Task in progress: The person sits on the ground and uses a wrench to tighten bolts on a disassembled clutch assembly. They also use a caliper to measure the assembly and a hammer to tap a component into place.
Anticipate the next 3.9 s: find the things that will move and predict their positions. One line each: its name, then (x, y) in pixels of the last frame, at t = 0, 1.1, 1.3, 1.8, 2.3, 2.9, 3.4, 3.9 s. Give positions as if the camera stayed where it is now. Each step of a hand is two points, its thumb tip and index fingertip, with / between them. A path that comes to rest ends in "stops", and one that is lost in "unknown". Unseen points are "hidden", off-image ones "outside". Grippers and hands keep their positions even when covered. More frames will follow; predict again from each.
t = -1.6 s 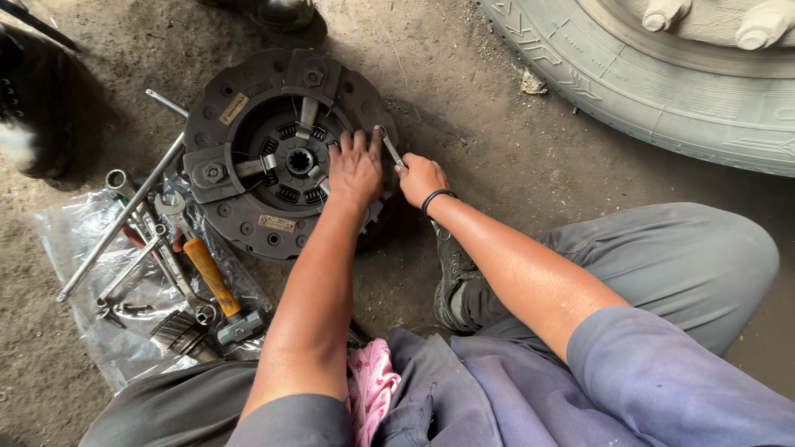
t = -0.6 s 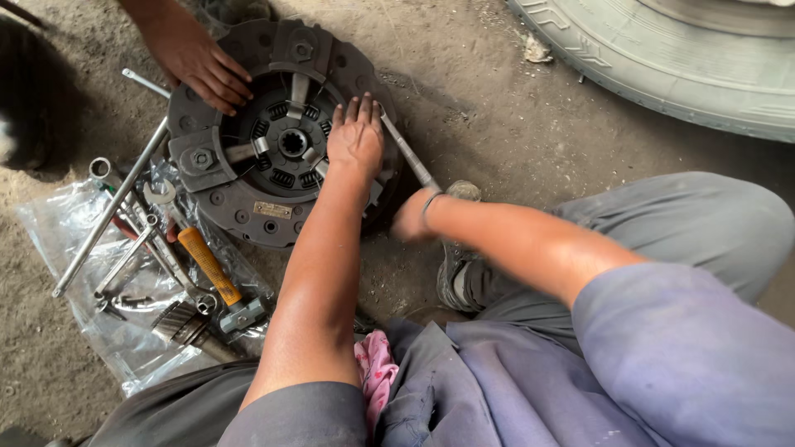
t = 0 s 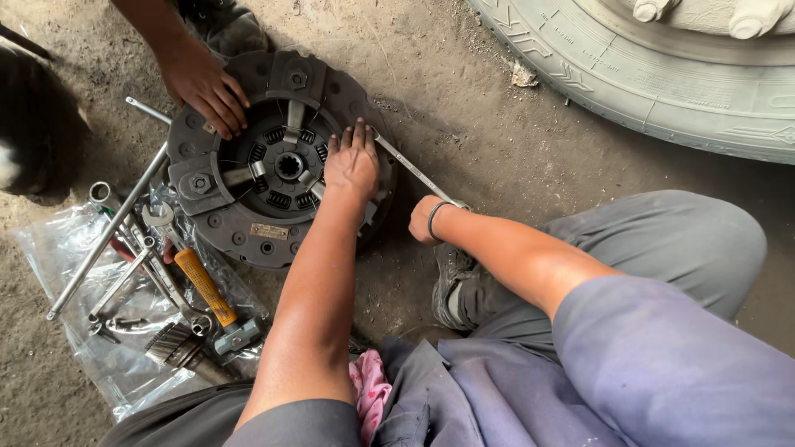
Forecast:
silver double-ended ring wrench: (417, 173) (409, 165) (397, 187) (373, 196) (397, 177) (392, 166) (387, 177) (400, 164)
left hand: (366, 170)/(366, 124) (364, 177)/(362, 120) (368, 185)/(362, 124) (368, 180)/(359, 123) (359, 168)/(361, 122) (361, 174)/(351, 128) (363, 196)/(360, 166) (374, 216)/(364, 173)
right hand: (431, 235)/(433, 233) (398, 156)/(407, 177) (387, 169)/(387, 189) (370, 174)/(366, 202) (395, 175)/(401, 204) (395, 163)/(396, 196) (371, 163)/(376, 178) (386, 147)/(391, 160)

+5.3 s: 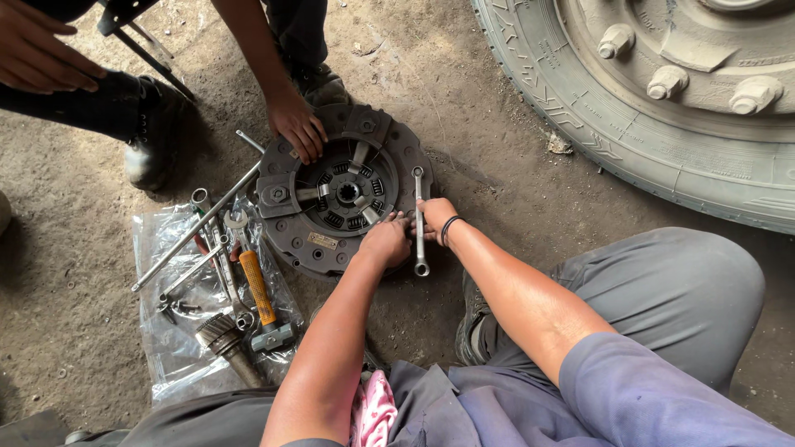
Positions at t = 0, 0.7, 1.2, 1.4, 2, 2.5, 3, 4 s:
silver double-ended ring wrench: (420, 222) (371, 237) (361, 250) (362, 258) (355, 257) stops
left hand: (406, 245)/(407, 219) (365, 200)/(373, 213) (375, 240)/(363, 244) (376, 244)/(367, 246) (370, 248)/(358, 247) stops
right hand: (418, 200)/(415, 212) (375, 218)/(381, 230) (423, 171)/(440, 175) (423, 174)/(435, 174) (420, 182)/(429, 174) stops

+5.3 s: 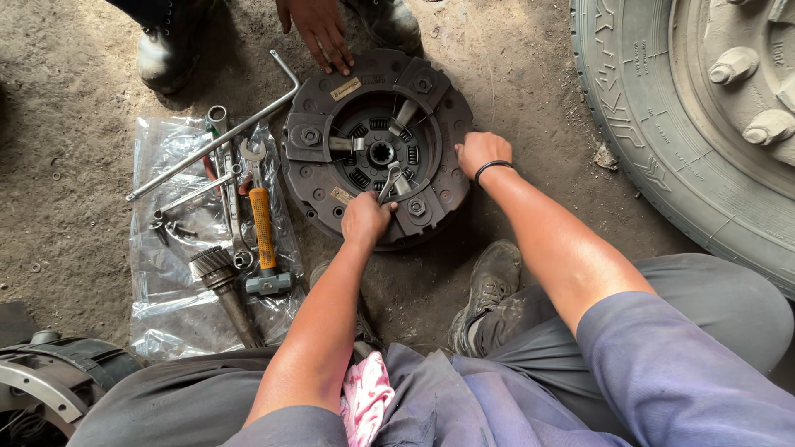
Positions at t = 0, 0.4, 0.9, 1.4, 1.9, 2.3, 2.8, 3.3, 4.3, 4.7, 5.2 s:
silver double-ended ring wrench: (374, 207) (374, 209) (375, 209) (373, 211) (373, 211) (375, 210) (378, 206) (380, 190) (384, 170) (265, 189) (200, 253)
short steel bolt: hidden hidden hidden hidden hidden hidden (431, 130) (425, 165) (411, 174) hidden hidden
left hand: (395, 204)/(382, 201) (395, 204)/(382, 202) (395, 203)/(382, 200) (395, 204)/(381, 203) (393, 203)/(381, 201) (395, 206)/(382, 203) (398, 204)/(384, 200) (407, 174)/(402, 172) (408, 153)/(406, 150) (279, 172)/(270, 172) (193, 238)/(195, 237)
right hand: (457, 148)/(471, 148) (461, 149)/(468, 142) (462, 151)/(463, 142) (458, 150)/(470, 143) (461, 154)/(468, 145) (463, 156)/(478, 148) (448, 124)/(447, 125) (440, 162)/(436, 170) (421, 168)/(415, 189) (403, 203)/(408, 213) (403, 202)/(409, 214)

